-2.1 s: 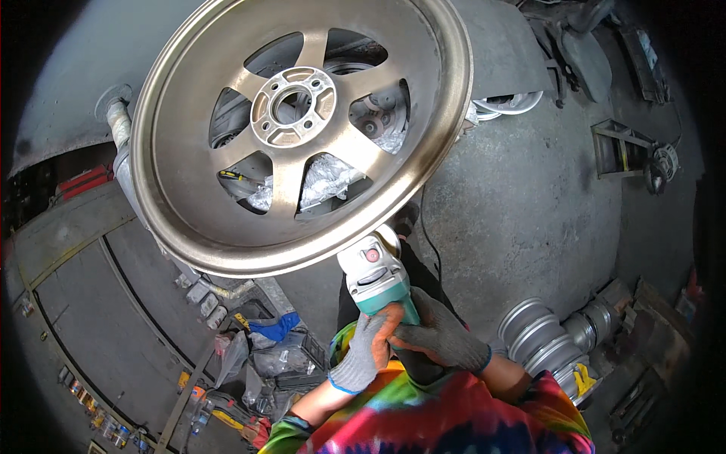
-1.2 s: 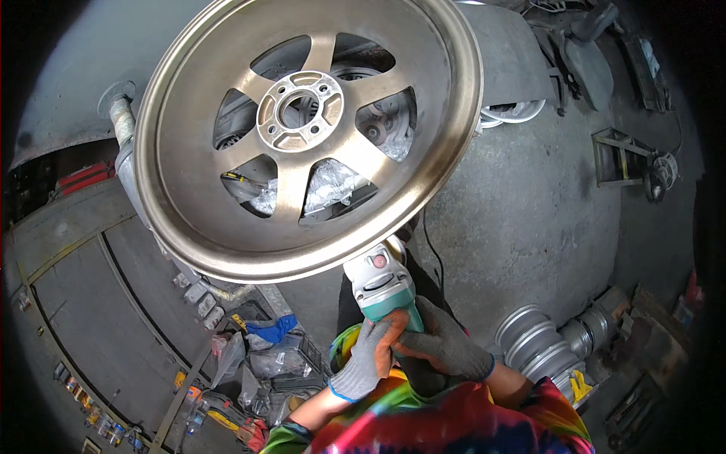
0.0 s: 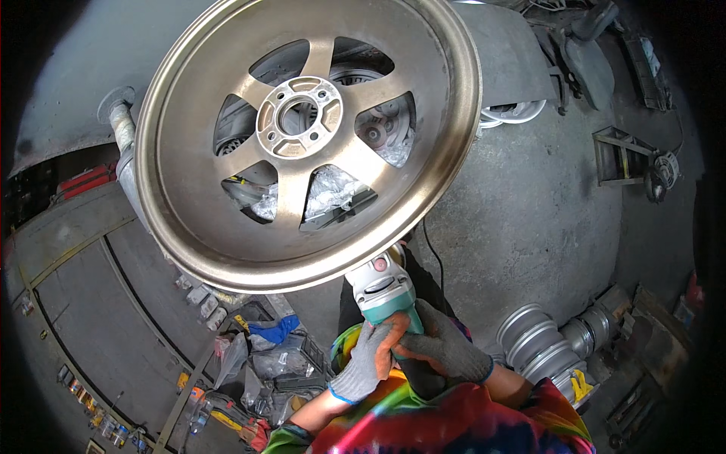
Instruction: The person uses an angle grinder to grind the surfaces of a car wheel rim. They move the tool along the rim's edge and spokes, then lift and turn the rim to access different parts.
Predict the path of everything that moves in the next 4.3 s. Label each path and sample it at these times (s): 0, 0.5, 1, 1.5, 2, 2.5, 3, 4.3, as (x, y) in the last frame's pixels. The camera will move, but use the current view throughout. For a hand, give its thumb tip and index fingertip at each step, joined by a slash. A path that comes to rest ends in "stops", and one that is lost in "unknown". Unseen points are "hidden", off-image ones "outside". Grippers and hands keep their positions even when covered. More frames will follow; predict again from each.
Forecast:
left hand: (385, 338)/(393, 324) (399, 351)/(389, 322) (388, 339)/(389, 322) (386, 335)/(390, 318) (388, 336)/(393, 319) (388, 337)/(392, 321) (387, 338)/(390, 323) (389, 330)/(390, 314)

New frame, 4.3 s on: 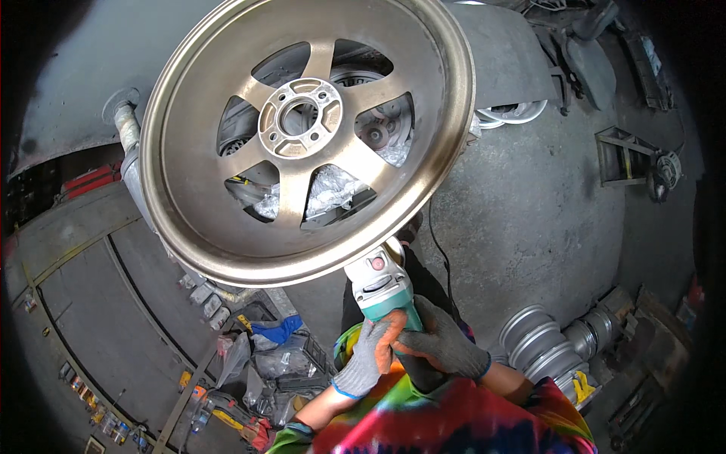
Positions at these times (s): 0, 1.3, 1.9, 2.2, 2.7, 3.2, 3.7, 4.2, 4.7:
teal and silver angle grinder: (387, 299) (390, 298) (387, 305) (382, 307) (385, 310) (379, 311) (381, 305) (423, 303) (441, 316)
left hand: (389, 329)/(390, 313) (392, 334)/(393, 318) (387, 343)/(387, 327) (383, 346)/(382, 329) (378, 348)/(380, 333) (389, 364)/(384, 341) (394, 350)/(391, 328) (422, 324)/(430, 307) (442, 347)/(462, 332)
right hand: (397, 341)/(396, 311) (402, 338)/(397, 315) (399, 343)/(399, 316) (396, 345)/(397, 319) (397, 347)/(400, 317) (392, 349)/(400, 324) (393, 344)/(397, 320) (430, 350)/(420, 311) (439, 365)/(428, 319)

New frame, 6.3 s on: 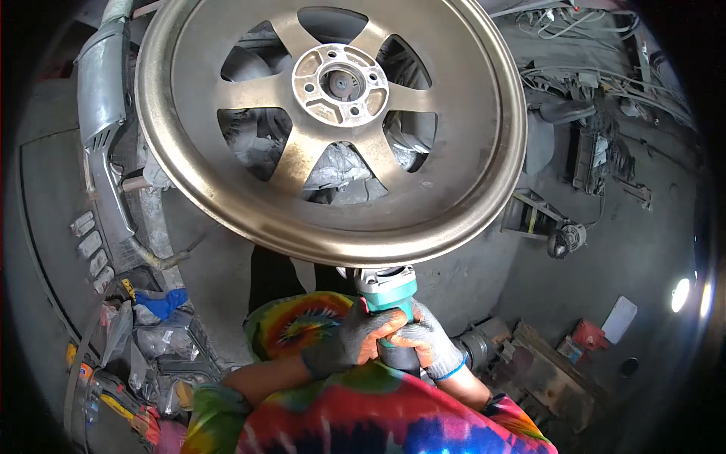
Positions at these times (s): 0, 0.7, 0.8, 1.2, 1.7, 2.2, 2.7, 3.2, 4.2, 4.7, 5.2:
left hand: (406, 319)/(414, 314) (409, 322)/(414, 318) (405, 319)/(412, 314) (401, 314)/(410, 312) (406, 317)/(414, 314) (403, 305)/(416, 304) (402, 307)/(417, 309) (398, 308)/(414, 312) (397, 310)/(409, 314) (399, 313)/(410, 311) (406, 312)/(415, 313)

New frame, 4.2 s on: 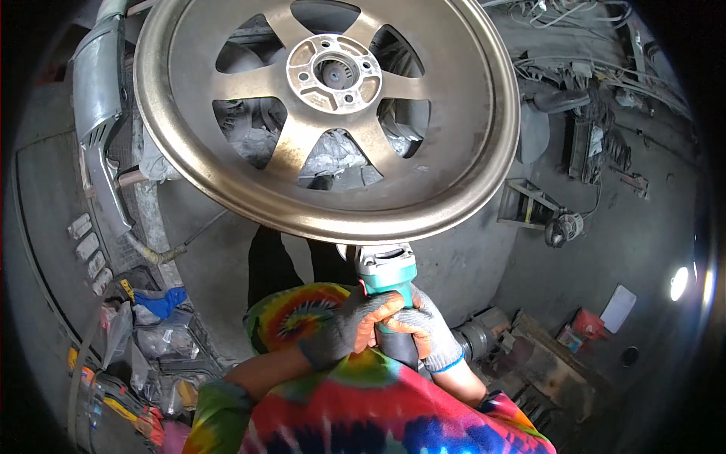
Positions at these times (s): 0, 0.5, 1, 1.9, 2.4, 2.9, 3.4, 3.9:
right hand: (388, 324)/(378, 291) (387, 321)/(379, 290) (393, 320)/(384, 287) (383, 325)/(379, 291) (377, 328)/(374, 292) (374, 328)/(370, 295) (379, 326)/(372, 296) (383, 322)/(376, 294)

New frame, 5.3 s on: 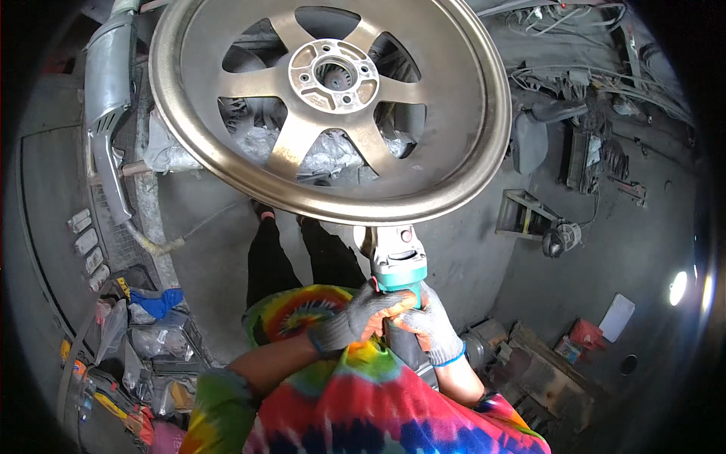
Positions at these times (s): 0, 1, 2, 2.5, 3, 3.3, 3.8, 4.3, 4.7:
teal and silver angle grinder: (400, 278) (384, 276) (376, 276) (374, 278) (379, 279) (389, 276) (360, 295) (354, 284) (359, 281)
left hand: (413, 297)/(416, 294) (403, 308)/(406, 299) (388, 301)/(391, 293) (385, 307)/(388, 297) (384, 305)/(390, 292) (398, 302)/(404, 290) (381, 323)/(382, 303) (366, 318)/(367, 300) (363, 316)/(364, 298)
right hand: (394, 316)/(389, 284) (383, 314)/(379, 281) (376, 318)/(372, 282) (371, 322)/(369, 286) (375, 321)/(372, 282) (384, 318)/(381, 279) (368, 333)/(354, 289) (364, 322)/(354, 290) (372, 321)/(356, 284)

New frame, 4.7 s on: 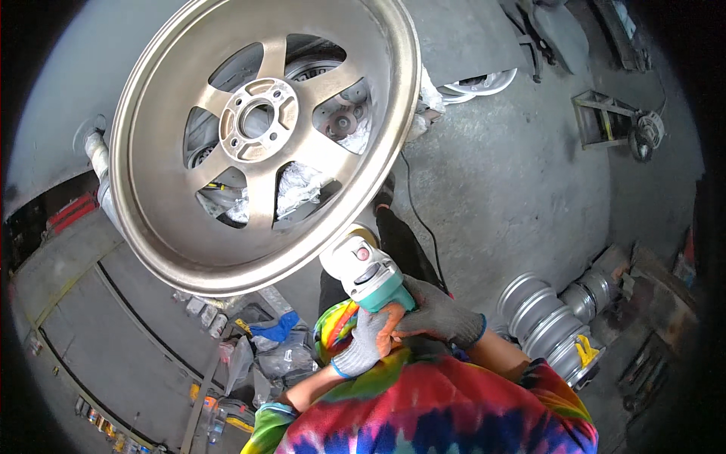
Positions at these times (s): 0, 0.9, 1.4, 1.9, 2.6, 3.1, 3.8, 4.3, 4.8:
teal and silver angle grinder: (381, 289) (395, 295) (415, 288) (405, 285) (388, 290) (394, 288) (389, 288) (398, 288) (395, 283)
left hand: (392, 324)/(397, 302) (411, 322)/(423, 302) (428, 316)/(436, 303) (422, 314)/(422, 307) (400, 320)/(405, 305) (406, 315)/(411, 300) (408, 314)/(415, 306) (408, 319)/(417, 313) (414, 312)/(425, 303)
right hand: (391, 332)/(380, 293) (402, 339)/(398, 301) (410, 330)/(406, 279) (407, 319)/(405, 273) (391, 326)/(390, 283) (383, 331)/(388, 286) (386, 331)/(385, 288) (395, 340)/(389, 296) (394, 336)/(384, 298)

